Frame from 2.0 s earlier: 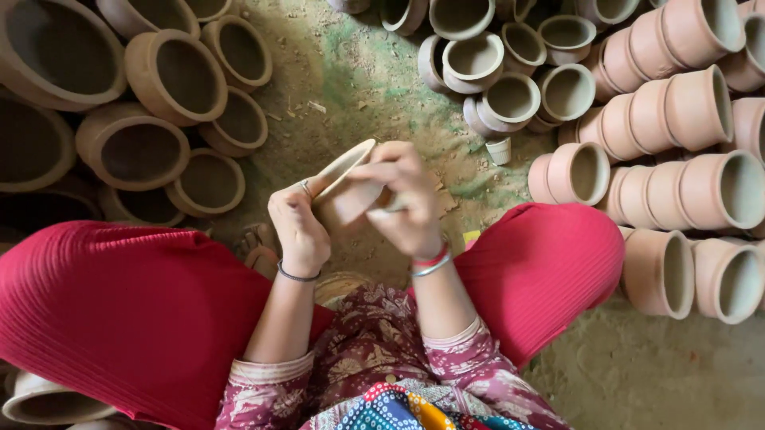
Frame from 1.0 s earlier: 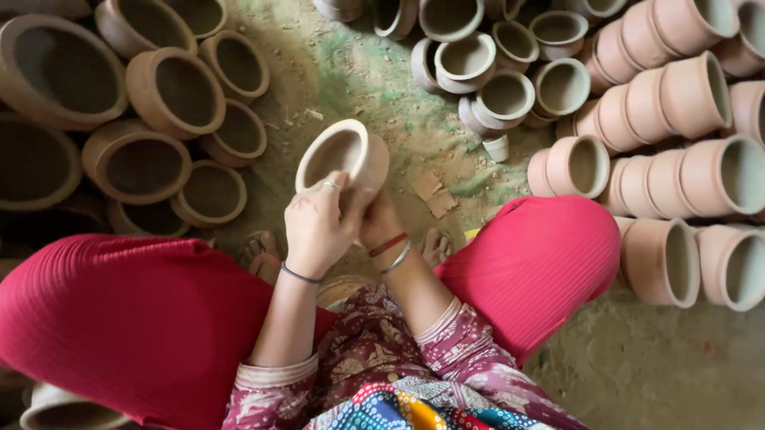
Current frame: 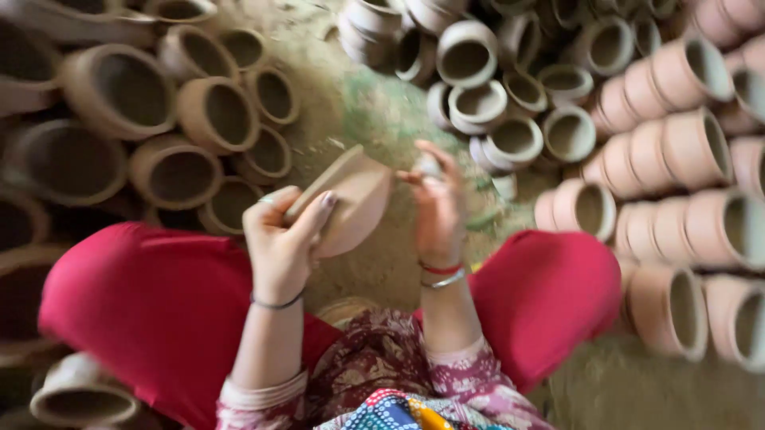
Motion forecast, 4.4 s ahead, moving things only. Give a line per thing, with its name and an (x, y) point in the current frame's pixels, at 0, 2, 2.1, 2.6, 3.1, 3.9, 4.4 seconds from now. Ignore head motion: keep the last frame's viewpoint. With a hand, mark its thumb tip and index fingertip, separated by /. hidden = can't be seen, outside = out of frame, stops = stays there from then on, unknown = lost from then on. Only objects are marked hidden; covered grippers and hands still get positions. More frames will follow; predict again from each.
greyish clay bowl: (466, 54) (466, 54) (466, 54) (466, 54) (466, 54) (437, 75) (355, 143)
metal ring scraper: (428, 167) hidden hidden hidden hidden (466, 65) (404, 130)
left hand: (327, 197)/(321, 219) outside (2, 130)/(2, 127) (311, 244)/(309, 247) (321, 238)/(322, 238) (336, 229)/(335, 227) (352, 177)/(327, 129)

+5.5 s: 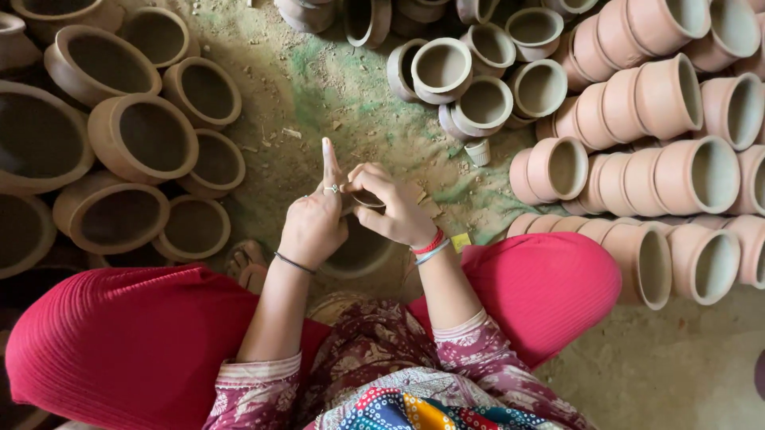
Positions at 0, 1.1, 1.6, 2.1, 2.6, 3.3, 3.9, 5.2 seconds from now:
greyish clay bowl: (354, 236) (351, 216) (327, 244) (326, 191) (324, 243) (330, 226) (339, 200) (339, 192)
metal ring scraper: (365, 197) (382, 189) (356, 184) hidden hidden (370, 175) (361, 201) (359, 220)
left hand: (341, 212)/(318, 143) (320, 222)/(312, 184) (333, 206)/(309, 172) (384, 203)/(374, 205) (349, 174)/(353, 185) (352, 188)/(344, 206) (338, 191)/(340, 202) (306, 175)/(314, 192)
right hand: (359, 210)/(356, 191) (378, 194)/(365, 154) (369, 160)/(337, 153) (367, 161)/(331, 147) (417, 159)/(387, 138) (374, 175)/(362, 151) (342, 208)/(361, 168) (332, 220)/(354, 183)

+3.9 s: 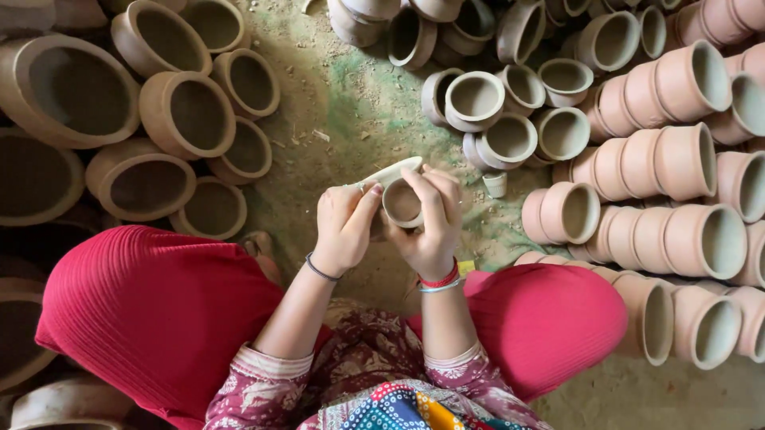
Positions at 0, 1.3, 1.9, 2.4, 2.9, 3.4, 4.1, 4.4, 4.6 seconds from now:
greyish clay bowl: (385, 197) (385, 190) (375, 190) (371, 187) (366, 185) (363, 185) (378, 192) (356, 185) (375, 185)
metal ring scraper: (404, 202) (400, 218) (403, 214) (403, 227) (405, 220) (401, 214) (394, 217) (380, 219) (426, 178)
left hand: (378, 190)/(376, 202) (354, 170)/(355, 188) (345, 164)/(354, 185) (341, 166)/(340, 187) (361, 179)/(354, 193) (357, 171)/(353, 195) (347, 160)/(347, 192) (313, 150)/(323, 186) (331, 160)/(333, 197)
right hand: (383, 205)/(410, 170) (374, 215)/(403, 183) (378, 216)/(410, 177) (383, 226)/(395, 198) (384, 229)/(402, 188) (374, 232)/(390, 185) (369, 222)/(394, 182) (365, 225)/(385, 191) (427, 186)/(422, 160)

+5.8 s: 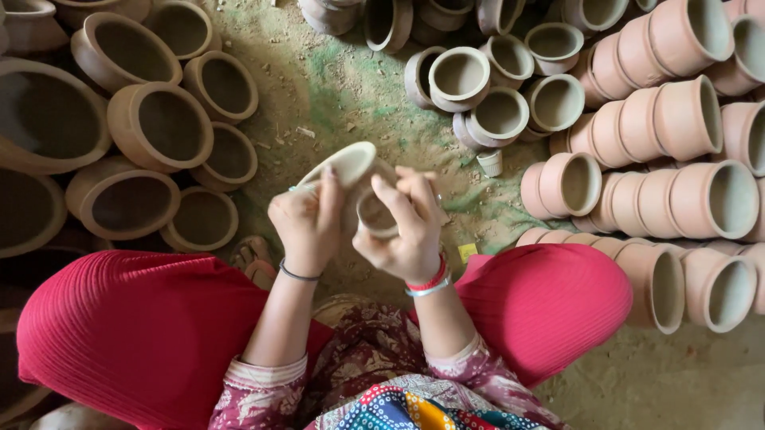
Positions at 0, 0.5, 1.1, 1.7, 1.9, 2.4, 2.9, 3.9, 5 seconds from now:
greyish clay bowl: (349, 188) (350, 184) (365, 195) (361, 190) (341, 180) (363, 187) (364, 209) (363, 198) (361, 212)
metal ring scraper: (379, 211) (399, 218) (386, 221) (393, 207) (384, 204) (439, 182) (427, 204) (436, 215) (421, 206)
left hand: (324, 167)/(331, 206) (315, 167)/(321, 212) (317, 169)/(325, 212) (311, 164)/(326, 206) (288, 155)/(308, 195) (329, 224)/(355, 163) (350, 243)/(365, 169) (373, 267)/(373, 166) (383, 269)/(394, 222)
right hand: (361, 221)/(377, 184) (376, 229)/(398, 180) (360, 218)/(385, 186) (365, 212)/(386, 177) (364, 208)/(381, 178) (453, 200)/(438, 153) (416, 211)/(404, 178) (423, 217)/(424, 190) (405, 209)/(405, 196)

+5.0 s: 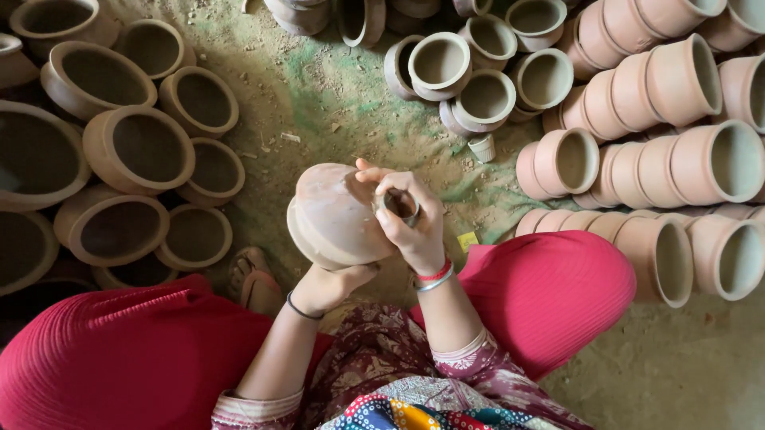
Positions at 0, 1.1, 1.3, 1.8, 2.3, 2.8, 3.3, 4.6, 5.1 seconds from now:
greyish clay bowl: (343, 216) (339, 200) (327, 203) (331, 200) (335, 202) (334, 204) (333, 213) (329, 205) (325, 205)
metal ring scraper: (398, 205) hidden hidden (356, 217) (354, 213) (356, 211) (355, 213) (333, 192) (357, 211)
left hand: (371, 271)/(378, 223) (337, 209)/(307, 202) (331, 215)/(289, 212) (332, 215)/(298, 189) (337, 229)/(309, 201) (340, 231)/(309, 211) (341, 242)/(317, 224) (337, 235)/(305, 194) (327, 217)/(286, 197)
right hand: (382, 211)/(380, 198) (365, 170)/(362, 168) (350, 166)/(347, 166) (343, 217)/(357, 205) (340, 217)/(356, 201) (340, 211)/(354, 200) (343, 210)/(351, 203) (324, 196)/(327, 186) (345, 210)/(352, 204)

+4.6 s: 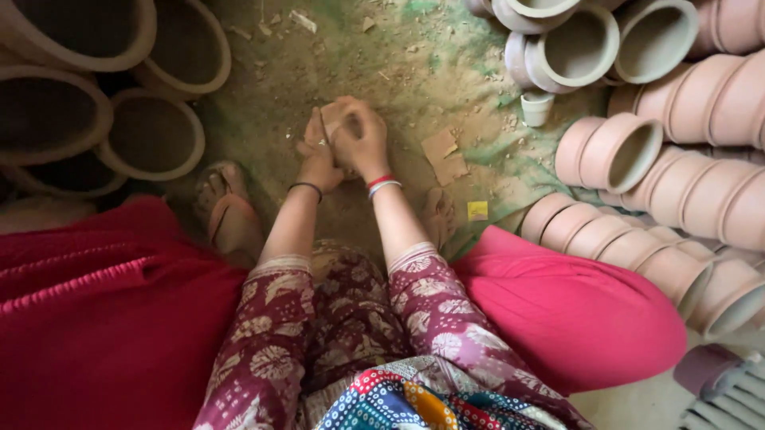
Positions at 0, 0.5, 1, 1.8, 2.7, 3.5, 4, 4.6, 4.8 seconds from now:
greyish clay bowl: (338, 134) (334, 133) (331, 141) (326, 141) (330, 146) (329, 145) (324, 142) (320, 154) (322, 150)
metal ring scraper: (351, 125) (375, 156) (352, 138) (350, 146) (346, 142) (346, 141) (354, 132) (338, 134) (348, 134)
left hand: (340, 173)/(311, 112) (333, 148)/(287, 111) (330, 161)/(286, 128) (328, 160)/(285, 115) (328, 168)/(291, 120) (330, 169)/(293, 121) (325, 168)/(318, 125) (323, 178)/(323, 138) (325, 178)/(322, 137)
right hand: (340, 127)/(346, 115) (361, 151)/(371, 145) (342, 136)/(348, 119) (338, 142)/(347, 131) (335, 139)/(338, 124) (333, 140)/(337, 126) (337, 129)/(344, 117) (326, 135)/(332, 125) (336, 138)/(342, 130)

